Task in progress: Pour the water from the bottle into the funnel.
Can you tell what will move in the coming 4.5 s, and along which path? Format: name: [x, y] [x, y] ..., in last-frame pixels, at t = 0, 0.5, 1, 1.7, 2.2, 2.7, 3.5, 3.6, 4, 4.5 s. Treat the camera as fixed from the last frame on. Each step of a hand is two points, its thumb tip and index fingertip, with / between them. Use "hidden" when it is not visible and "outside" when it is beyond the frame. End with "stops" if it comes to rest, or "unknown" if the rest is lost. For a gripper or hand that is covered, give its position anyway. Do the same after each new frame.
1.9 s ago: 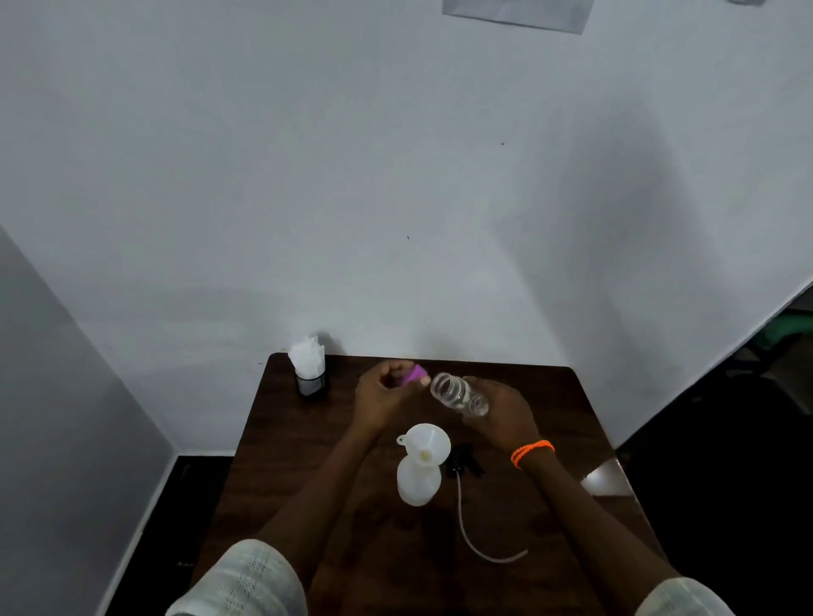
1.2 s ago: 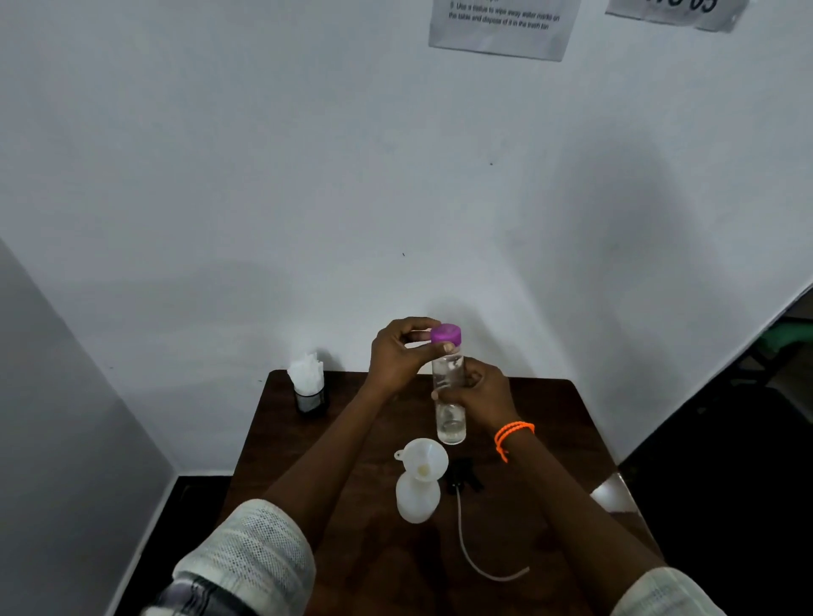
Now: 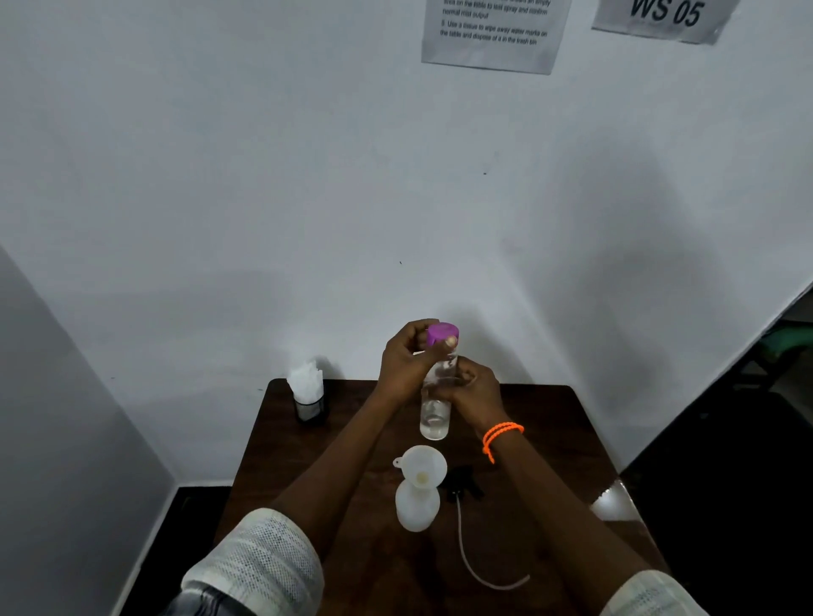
clear plastic water bottle: [438, 394] [437, 391] [436, 389] [437, 387] [437, 384] [440, 385] [412, 375] [404, 382] [376, 387] [367, 389]
purple bottle cap: [442, 335] [445, 334] [446, 332] [444, 332] [444, 329] [445, 328] [419, 336] [406, 344] [376, 362] [364, 362]
left hand: [450, 342]/[441, 326] [429, 325]/[437, 330] [428, 327]/[434, 329] [428, 323]/[435, 327] [429, 327]/[433, 320] [437, 330]/[433, 316] [413, 342]/[411, 342] [404, 353]/[407, 359] [381, 367]/[377, 374] [366, 367]/[366, 375]
right hand: [426, 394]/[435, 374] [425, 391]/[435, 369] [426, 389]/[434, 366] [428, 387]/[434, 365] [427, 383]/[435, 361] [429, 381]/[436, 363] [403, 375]/[411, 362] [398, 379]/[403, 367] [368, 377]/[373, 371] [361, 379]/[365, 372]

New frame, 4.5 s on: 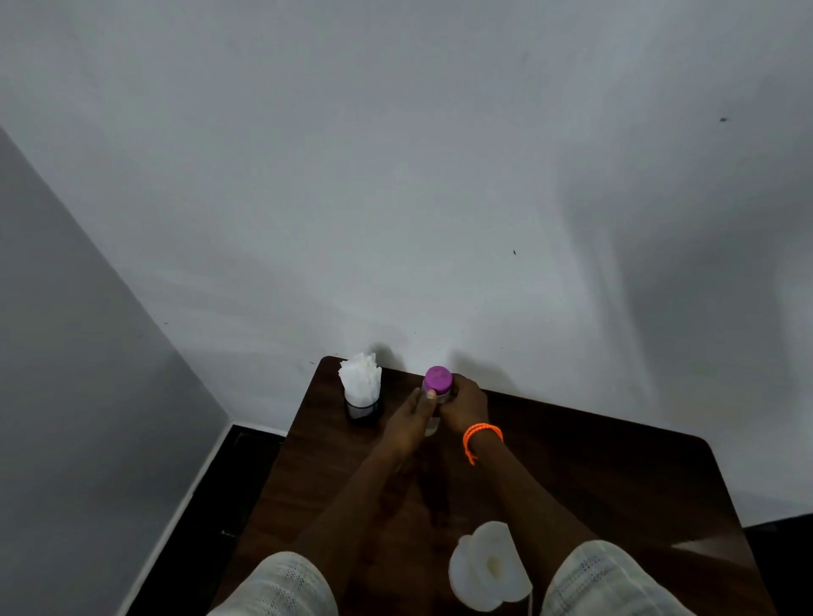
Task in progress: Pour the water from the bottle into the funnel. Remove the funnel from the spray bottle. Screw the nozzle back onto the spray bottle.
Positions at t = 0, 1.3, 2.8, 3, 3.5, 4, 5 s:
white plastic funnel: [499, 561] [501, 563] [513, 486] [504, 467] [482, 455] [487, 436] [488, 445]
left hand: [440, 390]/[436, 390] [464, 556]/[469, 555] [485, 488]/[485, 478] [479, 481]/[478, 471] [461, 464]/[452, 453] [463, 454]/[467, 445] [467, 609]/[460, 546]
right hand: [429, 398]/[436, 386] [527, 554]/[530, 544] [542, 485]/[536, 472] [528, 485]/[523, 471] [491, 470]/[499, 456] [495, 450]/[504, 438] [529, 553]/[551, 552]

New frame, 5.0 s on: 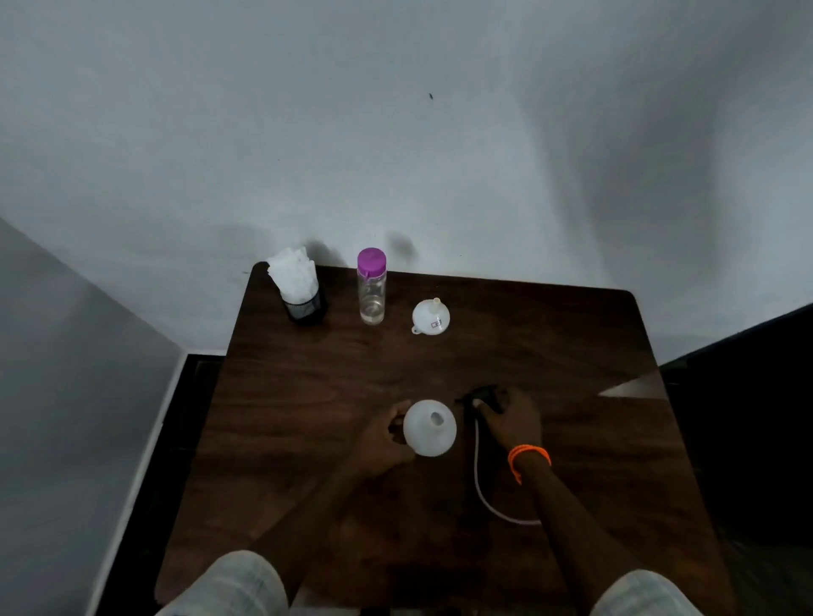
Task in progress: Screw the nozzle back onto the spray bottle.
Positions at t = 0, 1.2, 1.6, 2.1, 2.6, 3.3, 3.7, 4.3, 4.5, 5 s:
white spray bottle: [429, 428] [415, 417] [412, 408] [416, 402] [423, 402] [430, 386] [431, 386] [429, 375] [428, 376] [431, 364]
black spray nozzle with tube: [480, 404] [545, 330] [572, 280] [580, 284] [551, 259] [442, 313] [450, 311] [466, 309] [466, 306] [452, 291]
left hand: [421, 456]/[412, 409] [440, 456]/[403, 394] [429, 452]/[406, 390] [438, 455]/[409, 382] [437, 420]/[425, 404] [454, 432]/[416, 352] [457, 434]/[422, 353] [462, 405]/[431, 337] [455, 400]/[425, 352] [469, 404]/[428, 336]
right hand: [474, 404]/[494, 401] [543, 320]/[545, 320] [590, 269]/[583, 276] [594, 277]/[593, 284] [537, 286]/[555, 263] [422, 365]/[430, 346] [419, 363]/[433, 346] [403, 339]/[463, 350] [405, 328]/[464, 348] [422, 335]/[448, 335]

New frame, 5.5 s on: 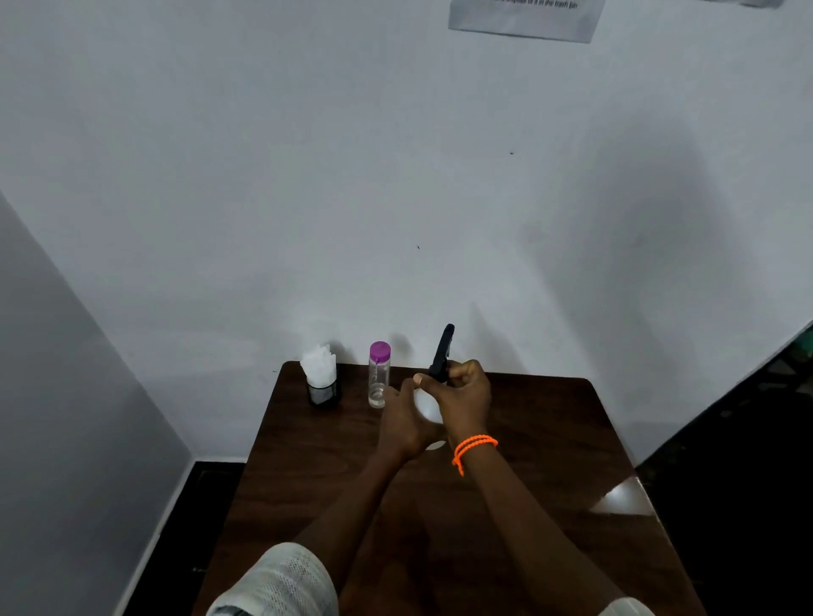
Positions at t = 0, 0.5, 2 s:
right hand: [416, 380]/[447, 378] [422, 381]/[425, 363] [409, 377]/[424, 367]

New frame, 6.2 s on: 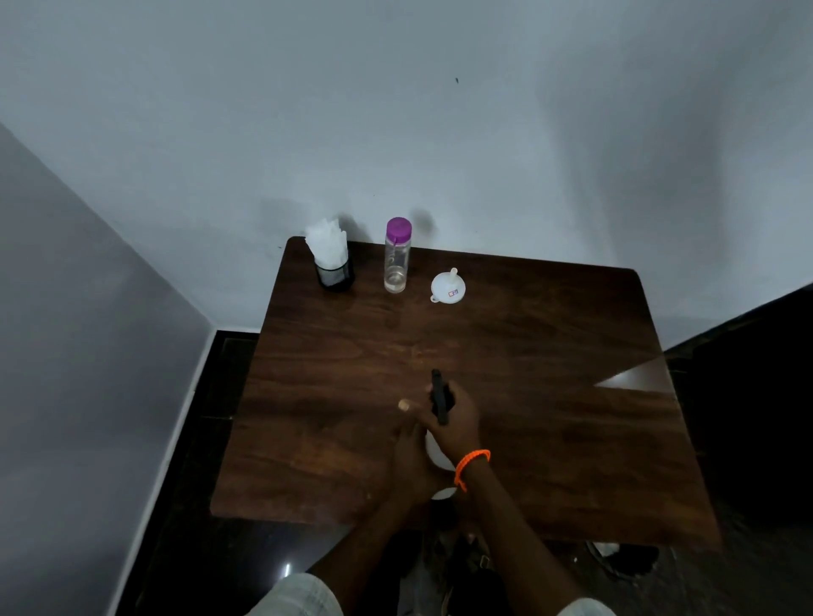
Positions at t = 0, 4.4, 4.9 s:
white spray bottle: [440, 457] [455, 473] [463, 419]
black spray nozzle with tube: [440, 396] [437, 395] [464, 356]
right hand: [403, 406]/[427, 398] [401, 405]/[423, 411] [446, 390]/[471, 393]

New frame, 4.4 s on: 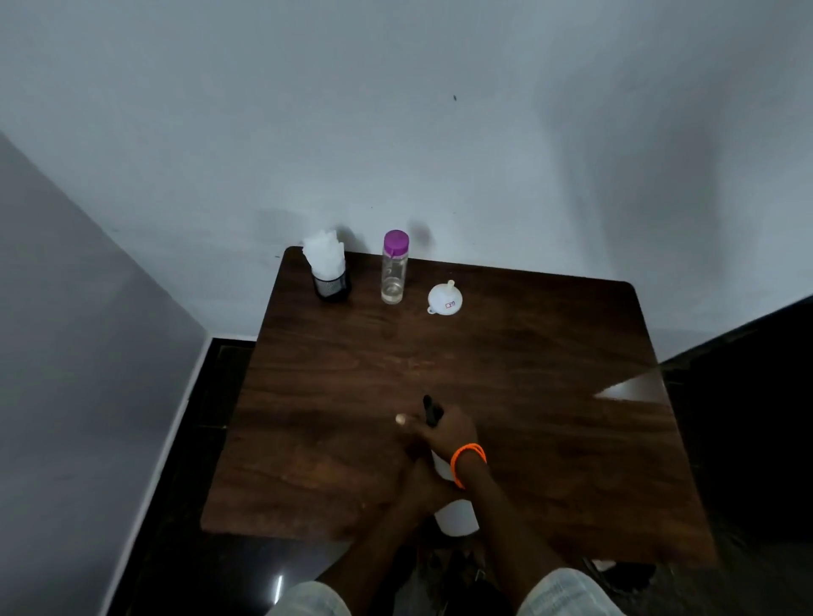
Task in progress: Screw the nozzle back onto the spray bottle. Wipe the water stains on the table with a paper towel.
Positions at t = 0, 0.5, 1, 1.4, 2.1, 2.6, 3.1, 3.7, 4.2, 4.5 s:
white spray bottle: [450, 489] [458, 434] [479, 352] [500, 308] [505, 297] stops
black spray nozzle with tube: [432, 410] [459, 371] [497, 315] [520, 275] [524, 265] stops
right hand: [396, 419]/[418, 425] [441, 404]/[467, 407] [484, 339]/[494, 323] [512, 299]/[517, 287] [502, 305]/[526, 288] [382, 327]/[384, 324] [327, 259]/[328, 258] [324, 249]/[324, 249] [333, 249]/[339, 237] [338, 265]/[349, 247]

